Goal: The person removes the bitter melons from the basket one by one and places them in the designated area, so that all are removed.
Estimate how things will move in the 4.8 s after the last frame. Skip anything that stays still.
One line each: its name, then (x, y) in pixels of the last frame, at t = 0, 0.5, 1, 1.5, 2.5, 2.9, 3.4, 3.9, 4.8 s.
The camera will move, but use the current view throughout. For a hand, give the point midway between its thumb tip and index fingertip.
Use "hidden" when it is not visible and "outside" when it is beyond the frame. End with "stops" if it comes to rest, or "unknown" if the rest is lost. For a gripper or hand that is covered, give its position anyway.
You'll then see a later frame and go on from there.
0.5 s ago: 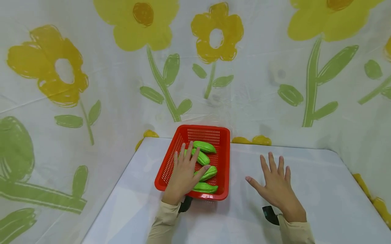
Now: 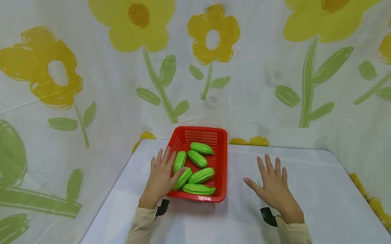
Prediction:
red plastic basket: (194, 163) (194, 163) (196, 163) (198, 163) (202, 161) (202, 162) (202, 161) (202, 161) hidden
left hand: (179, 162) (170, 168) (168, 169) (171, 169) (175, 168) stops
right hand: (251, 169) (252, 169) (251, 169) (250, 167) (231, 145) (221, 141) (212, 140) (206, 148) (205, 155)

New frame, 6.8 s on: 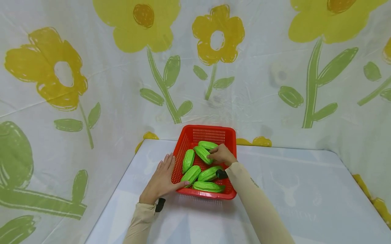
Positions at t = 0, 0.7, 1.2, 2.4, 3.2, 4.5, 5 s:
green bitter melon: (203, 155) (203, 151) (203, 150) (210, 143) (222, 142) (246, 145) (248, 150)
right hand: (207, 156) (206, 152) (206, 151) (216, 145) (228, 145) (252, 149) (254, 155)

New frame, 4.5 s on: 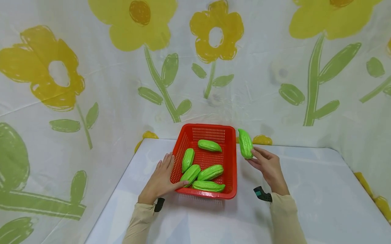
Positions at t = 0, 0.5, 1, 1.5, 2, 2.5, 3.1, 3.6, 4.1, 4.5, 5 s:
green bitter melon: (246, 144) (248, 149) (249, 152) (249, 156) (246, 161) (245, 164) (244, 165) (238, 166) stops
right hand: (252, 148) (254, 154) (255, 156) (253, 161) (250, 165) (249, 167) (247, 168) (250, 167) (253, 164) stops

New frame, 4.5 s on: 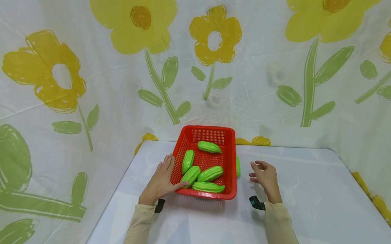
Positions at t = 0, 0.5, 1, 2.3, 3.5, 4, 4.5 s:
right hand: (253, 163) (253, 162) (242, 162) (221, 135) (207, 141) (209, 144) (208, 146)

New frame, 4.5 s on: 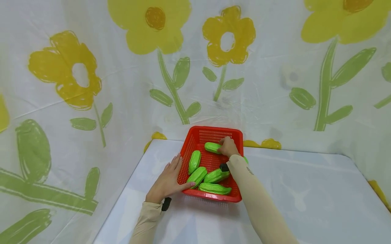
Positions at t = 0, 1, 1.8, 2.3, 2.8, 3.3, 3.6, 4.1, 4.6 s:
green bitter melon: (214, 148) (214, 146) (222, 140) (238, 139) (250, 145) (259, 157) (260, 163) (260, 168) (258, 169)
right hand: (217, 147) (215, 147) (226, 140) (241, 140) (254, 147) (262, 160) (264, 166) (263, 170) (262, 172)

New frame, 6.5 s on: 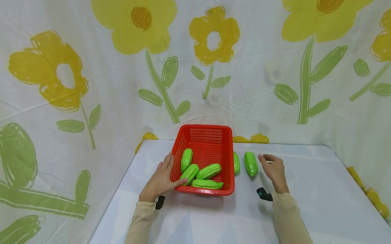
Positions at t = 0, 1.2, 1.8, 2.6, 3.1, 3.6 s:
right hand: (261, 156) (237, 136) (218, 136) (199, 145) (193, 151) (191, 154)

